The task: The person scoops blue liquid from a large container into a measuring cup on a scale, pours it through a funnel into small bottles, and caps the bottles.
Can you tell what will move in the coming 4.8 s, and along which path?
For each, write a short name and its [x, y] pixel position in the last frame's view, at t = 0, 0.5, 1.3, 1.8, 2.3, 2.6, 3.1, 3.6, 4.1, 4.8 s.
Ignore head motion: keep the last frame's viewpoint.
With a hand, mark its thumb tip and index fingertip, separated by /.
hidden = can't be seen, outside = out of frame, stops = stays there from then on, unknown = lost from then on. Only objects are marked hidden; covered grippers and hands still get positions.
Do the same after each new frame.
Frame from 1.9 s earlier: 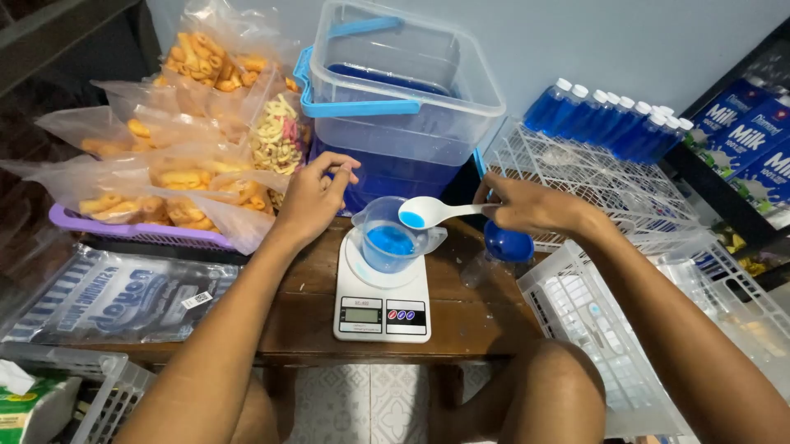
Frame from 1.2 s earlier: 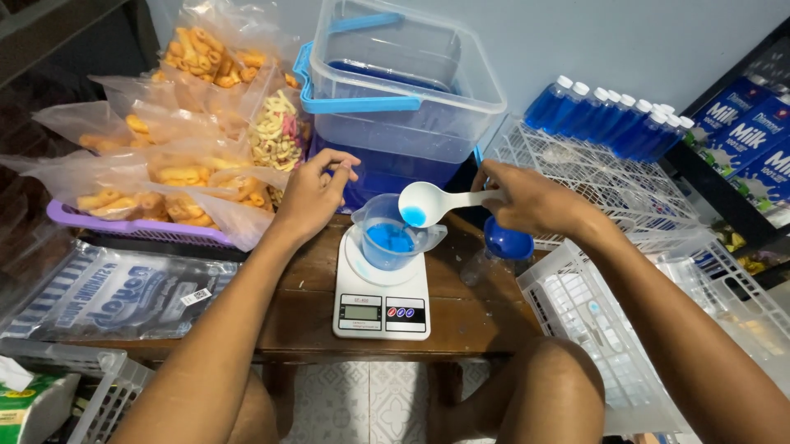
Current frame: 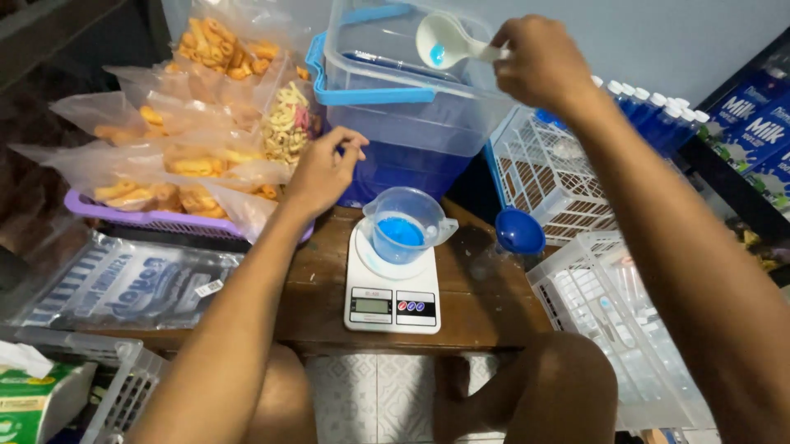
white plastic ladle: [462, 46] [407, 35] [399, 46] stops
clear measuring cup: [404, 226] [404, 226] [406, 220] [418, 218] [489, 194] [526, 206] [571, 209] [605, 220] [597, 225] [589, 220]
left hand: [355, 146]/[367, 147] [359, 154]/[370, 158] [413, 231]/[397, 166] [430, 251]/[426, 165] [526, 233]/[499, 123] [562, 242]/[543, 133] [600, 264]/[584, 134] [505, 281]/[487, 213] [517, 257]/[501, 235] [500, 266]/[495, 241]
right hand: [500, 64]/[492, 51] [400, 1]/outside [444, 111]/[447, 103] [463, 214]/[469, 187] [572, 203]/[554, 188] [611, 192]/[590, 164] [629, 192]/[627, 167] [657, 205]/[673, 185] [638, 208]/[655, 182] [613, 209]/[639, 170]

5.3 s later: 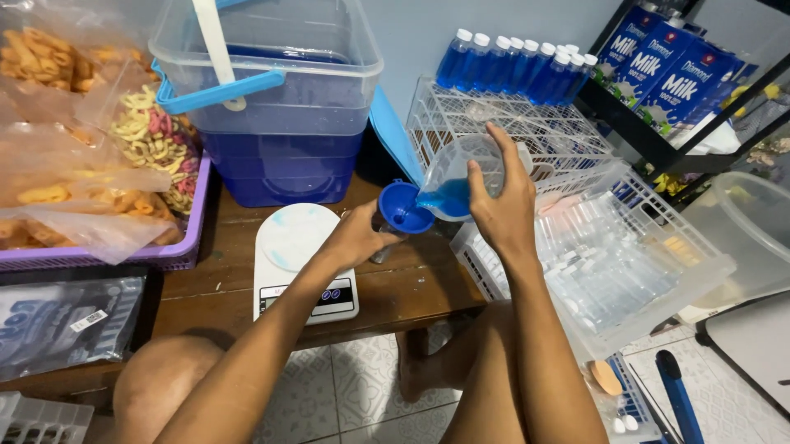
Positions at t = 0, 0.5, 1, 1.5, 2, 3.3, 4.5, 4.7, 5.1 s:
left hand: [406, 241]/[399, 220] [409, 239]/[399, 217] [407, 240]/[399, 217] [402, 242]/[394, 219] [400, 241]/[390, 221] [403, 242]/[390, 220] [403, 257]/[391, 225] [399, 261]/[388, 229] [397, 258]/[386, 237]

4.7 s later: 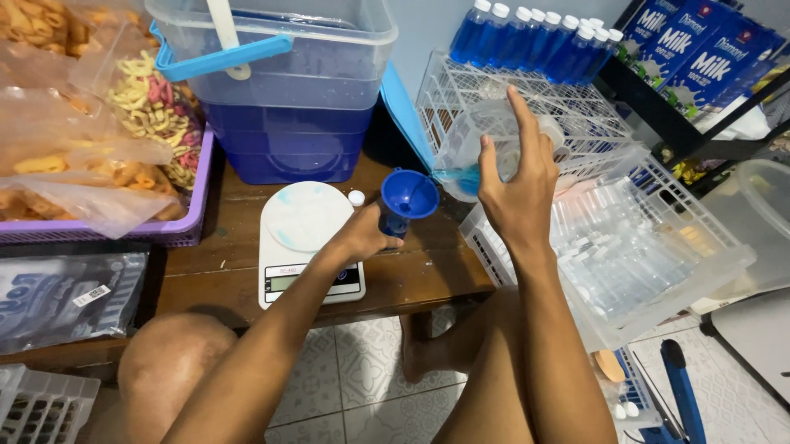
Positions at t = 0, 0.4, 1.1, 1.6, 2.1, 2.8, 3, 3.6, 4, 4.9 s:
clear measuring cup: [484, 148] [477, 148] [460, 152] [439, 161] [434, 162] [428, 167] [428, 167] [443, 171] [446, 109] [268, 183]
right hand: [485, 141]/[508, 87] [481, 140]/[504, 88] [491, 132]/[487, 91] [509, 142]/[484, 92] [487, 139]/[464, 92] [474, 137]/[455, 96] [482, 131]/[469, 92] [523, 115]/[509, 97] [534, 65]/[530, 43] [325, 149]/[315, 133]

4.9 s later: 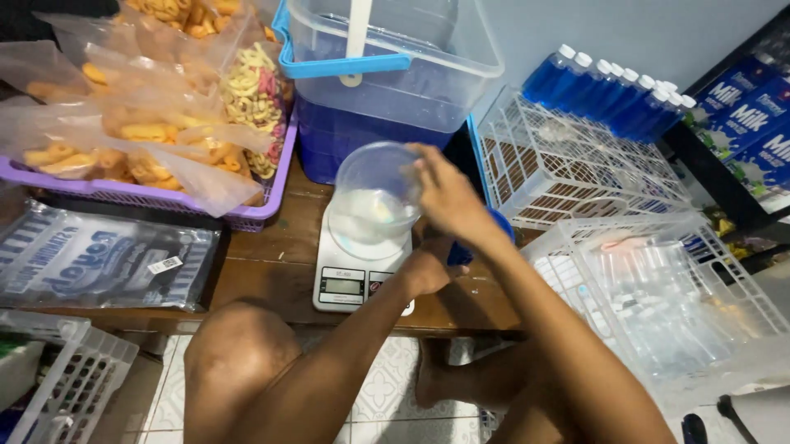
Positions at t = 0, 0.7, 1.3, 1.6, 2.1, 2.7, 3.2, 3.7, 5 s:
clear measuring cup: [378, 191] [372, 201] [368, 207] [359, 201] stops
blue funnel: [499, 227] [499, 227] [499, 227] [501, 223] [505, 219] [505, 213] [486, 225] [484, 240] [484, 240]
small clear plastic bottle: [459, 254] [464, 248] [466, 251] [454, 254] [457, 249] [459, 252] [474, 240] [470, 186] [469, 214]
white bottle cap: [414, 214] [414, 214] [414, 214] [414, 214] [414, 214] [414, 214] [414, 214] hidden [489, 174]
left hand: [468, 262]/[455, 246] [438, 238]/[435, 227] [436, 210]/[430, 204] [469, 268]/[464, 238] [467, 269]/[458, 242] [467, 272]/[459, 241] [490, 257]/[477, 227] [491, 204]/[483, 160] [498, 227]/[482, 189]
right hand: [413, 165]/[402, 147] [409, 181]/[408, 162] [405, 181]/[417, 166] [443, 187]/[456, 165] [487, 260]/[486, 195] [473, 235]/[504, 197] [469, 249]/[495, 220] [440, 230]/[432, 202] [495, 188]/[497, 162]

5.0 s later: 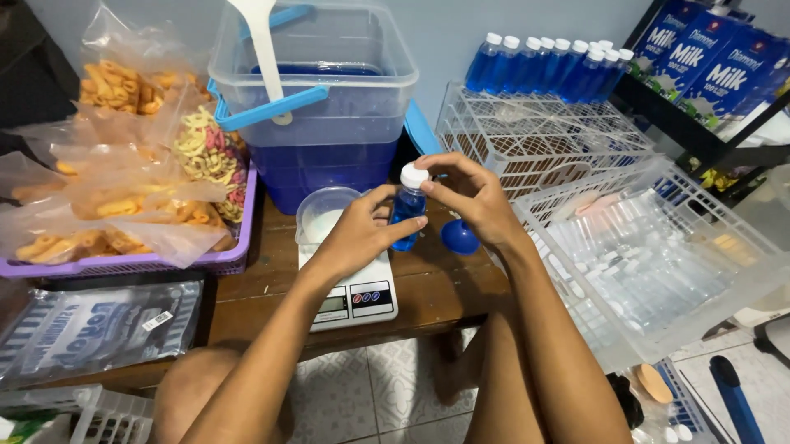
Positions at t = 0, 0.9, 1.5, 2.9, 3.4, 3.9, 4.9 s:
small clear plastic bottle: [407, 215] [411, 219] [414, 219] [540, 99] [570, 68] [568, 71] [564, 74]
white bottle cap: [415, 175] [422, 183] [426, 181] [566, 69] [576, 47] stops
left hand: [430, 221]/[418, 189] [428, 228]/[420, 193] [435, 232]/[425, 197] [521, 234]/[518, 176] unknown
right hand: [423, 187]/[421, 163] [428, 188]/[424, 177] [426, 189]/[418, 160] [541, 90]/[546, 84] [559, 81]/[583, 70] [557, 83]/[579, 76] [563, 91]/[567, 94]

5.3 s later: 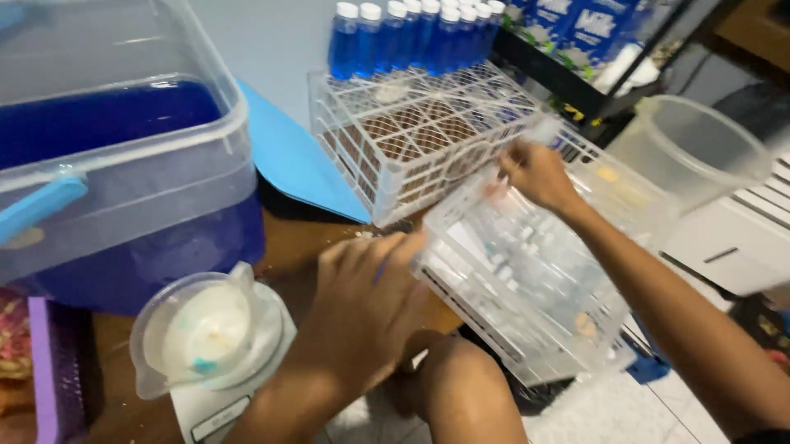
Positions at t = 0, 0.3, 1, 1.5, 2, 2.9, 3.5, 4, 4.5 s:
blue funnel: [381, 270] [381, 270] [381, 270] [381, 270] [381, 270] [370, 260] [352, 242] [317, 241] [322, 257]
small clear plastic bottle: hidden hidden [503, 188] [170, 333] [237, 365] [333, 302] [325, 301] [324, 294] [321, 296]
white bottle cap: hidden hidden [551, 185] [205, 273] [273, 328] [294, 317] stops
left hand: [422, 287]/[423, 237] [447, 291]/[459, 256] [382, 306]/[374, 256] [218, 350]/[158, 300] [264, 396]/[250, 349] [351, 316]/[324, 288] [344, 314]/[315, 285] [341, 306]/[312, 281] [344, 301]/[301, 280]
right hand: [496, 154]/[499, 162] [483, 257]/[492, 228] [516, 204]/[528, 166] [205, 305]/[204, 289] [283, 338]/[247, 320] [367, 290]/[356, 252] [344, 296]/[339, 239] [331, 304]/[333, 280] [362, 258]/[383, 226]

